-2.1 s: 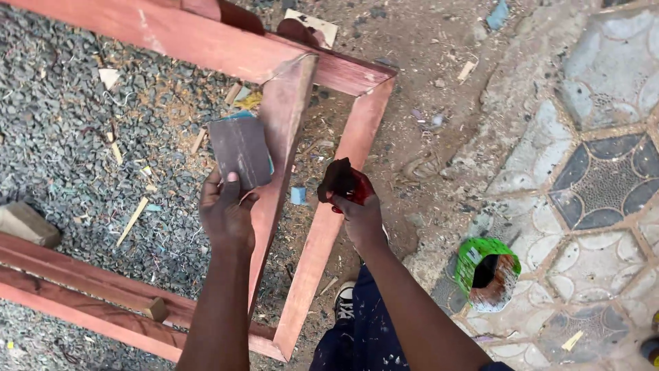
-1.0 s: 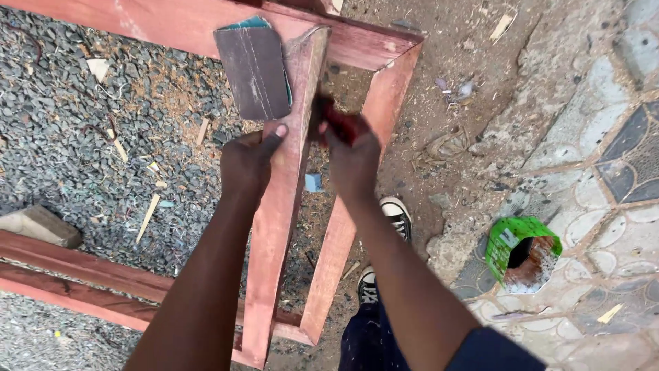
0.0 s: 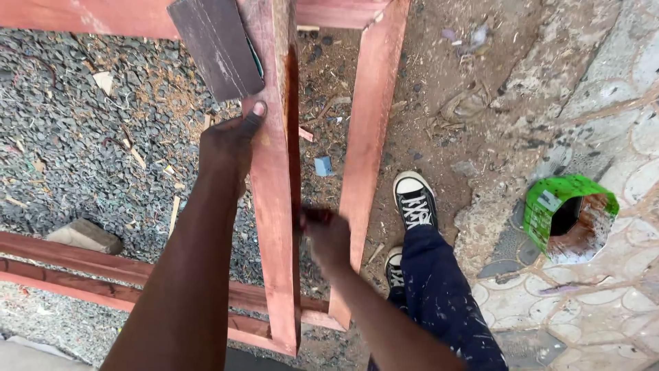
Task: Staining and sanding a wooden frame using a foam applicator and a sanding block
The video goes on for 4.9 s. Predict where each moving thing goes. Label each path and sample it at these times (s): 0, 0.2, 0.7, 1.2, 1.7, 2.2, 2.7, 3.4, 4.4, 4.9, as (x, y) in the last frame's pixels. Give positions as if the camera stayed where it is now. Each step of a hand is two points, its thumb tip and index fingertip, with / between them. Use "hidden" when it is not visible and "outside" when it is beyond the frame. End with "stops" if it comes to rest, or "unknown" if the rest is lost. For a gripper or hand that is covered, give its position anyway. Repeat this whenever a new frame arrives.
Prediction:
dark stain-soaked foam applicator: (310, 217) (301, 109) (310, 159) (291, 130) (292, 134) (291, 119) (302, 87) outside (324, 32) (318, 220)
left hand: (271, 104)/(270, 130) (269, 105)/(269, 129) (270, 108)/(266, 140) (272, 106)/(273, 128) (268, 107)/(269, 115) (274, 104)/(275, 114) (273, 105)/(273, 113) (263, 109)/(267, 111) (262, 110)/(264, 116) (267, 108)/(267, 124)
right hand: (296, 215)/(299, 220) (294, 120)/(303, 109) (298, 168)/(308, 159) (281, 126)/(288, 117) (278, 125)/(287, 119) (290, 115)/(295, 116) (293, 88)/(304, 84) outside (309, 52)/(320, 17) (320, 229)/(321, 211)

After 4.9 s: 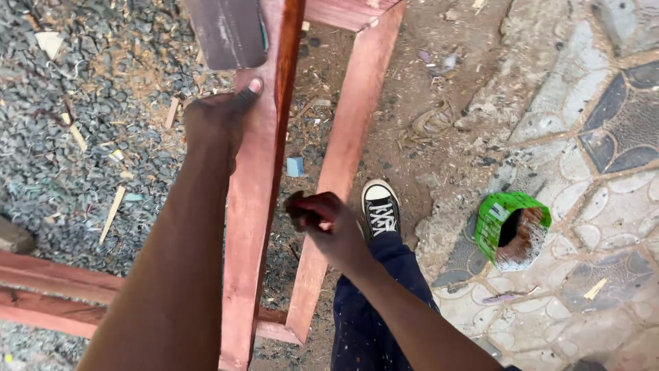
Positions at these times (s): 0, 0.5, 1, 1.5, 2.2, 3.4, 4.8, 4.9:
dark stain-soaked foam applicator: (301, 210) (545, 240) (507, 228) (520, 229) (514, 232) (517, 232) (564, 234) (578, 220)
left hand: (261, 89)/(258, 106) (480, 294)/(468, 271) (492, 298)/(480, 278) (505, 298)/(496, 286) (506, 294)/(498, 285) (493, 290)/(497, 286) (468, 261)/(472, 259) (439, 238)/(442, 235)
right hand: (301, 219)/(304, 200) (539, 242)/(552, 238) (497, 234)/(501, 239) (521, 230)/(525, 226) (520, 232)/(521, 239) (526, 235)/(524, 238) (556, 230)/(565, 228) (566, 217)/(586, 214)

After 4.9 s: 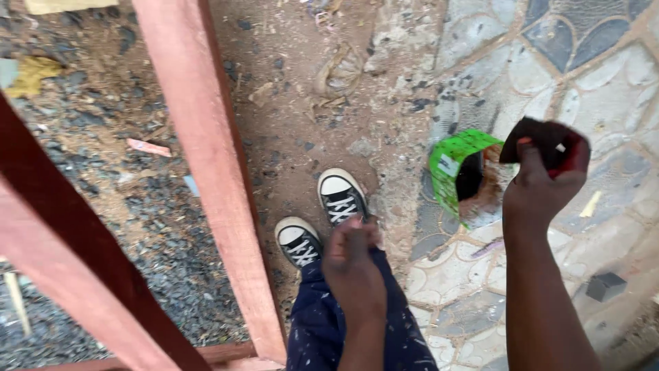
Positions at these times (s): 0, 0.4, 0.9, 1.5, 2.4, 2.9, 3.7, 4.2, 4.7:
dark stain-soaked foam applicator: (532, 142) (284, 92) (259, 181) (255, 176) outside outside outside (253, 168) (236, 92)
left hand: (357, 226)/(363, 220) (216, 214)/(225, 202) (182, 228)/(195, 219) (185, 209)/(191, 199) (198, 139)/(213, 133) (194, 147)/(208, 139) (196, 137)/(187, 133) (215, 147)/(189, 141) (203, 149)/(193, 134)
right hand: (517, 142)/(541, 131) (273, 94)/(285, 71) (259, 192)/(258, 183) (252, 180)/(250, 169) outside outside outside (247, 165)/(243, 166) (229, 94)/(229, 86)

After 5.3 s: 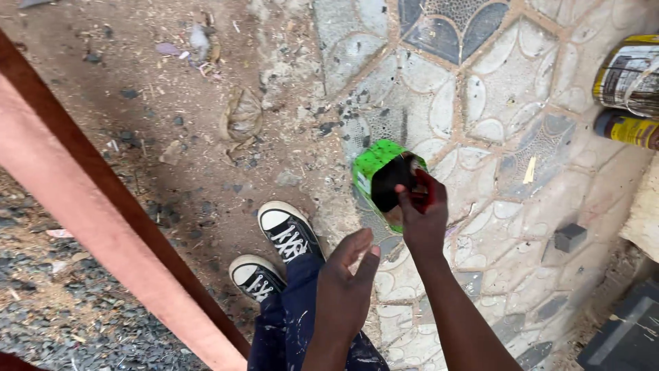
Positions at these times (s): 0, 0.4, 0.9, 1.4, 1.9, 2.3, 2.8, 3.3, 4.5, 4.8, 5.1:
dark stain-soaked foam applicator: (395, 182) (389, 175) (394, 174) (390, 171) (397, 181) (396, 179) (400, 178) (401, 171) outside outside outside
left hand: (374, 248)/(368, 230) (378, 249)/(375, 237) (382, 254)/(380, 241) (376, 253)/(377, 241) (370, 251)/(373, 239) (371, 249)/(376, 237) (372, 251)/(376, 238) (361, 292)/(363, 275) outside outside outside
right hand: (403, 189)/(414, 175) (386, 188)/(391, 189) (386, 181)/(397, 161) (381, 182)/(398, 186) (397, 171)/(396, 170) (398, 163)/(411, 169) (413, 176)/(415, 171) (394, 181)/(401, 167) outside outside outside

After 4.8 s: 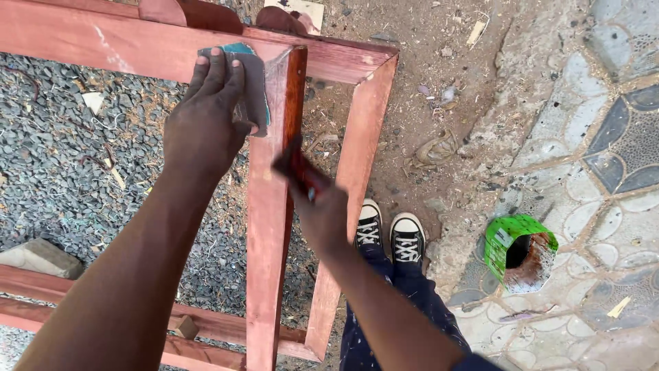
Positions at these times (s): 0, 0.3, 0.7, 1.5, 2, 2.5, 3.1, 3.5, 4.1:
dark stain-soaked foam applicator: (291, 161) (285, 145) (304, 162) (320, 67) (312, 53) (324, 74) (277, 31) (269, 27) (441, 66)
gray and teal sanding block: (237, 90) (231, 74) (235, 76) (236, 74) (239, 72) (242, 79) (244, 83) (243, 83) (240, 94)
left hand: (246, 128)/(239, 61) (244, 116)/(239, 45) (249, 117)/(242, 47) (262, 111)/(244, 52) (265, 113)/(246, 55) (270, 118)/(249, 60) (271, 118)/(251, 60) (270, 119)/(250, 61) (299, 72)/(271, 34)
right hand: (286, 175)/(294, 152) (288, 143)/(296, 144) (293, 166)/(307, 163) (322, 56)/(326, 49) (300, 64)/(321, 37) (328, 72)/(334, 71) (283, 37)/(280, 32) (275, 33)/(279, 35) (442, 70)/(447, 54)

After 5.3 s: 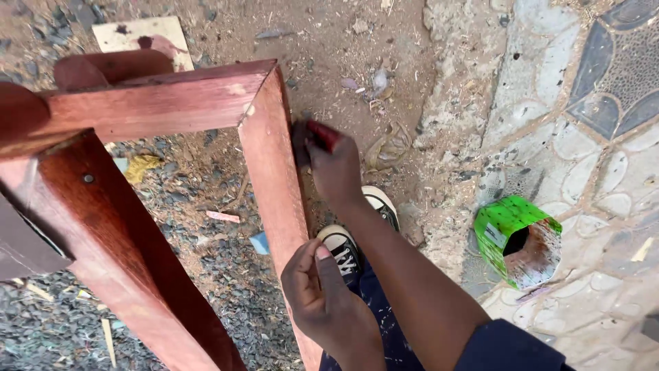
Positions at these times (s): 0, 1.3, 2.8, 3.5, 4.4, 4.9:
dark stain-soaked foam applicator: (304, 142) (297, 90) (312, 184) (309, 207) (318, 256) outside
left hand: (318, 255)/(315, 243) (313, 237)/(317, 230) (286, 286)/(284, 279) (310, 369)/(307, 361) outside outside
right hand: (303, 142)/(297, 124) (285, 86)/(290, 75) (316, 192)/(303, 170) (319, 219)/(313, 196) (323, 269)/(322, 260) outside

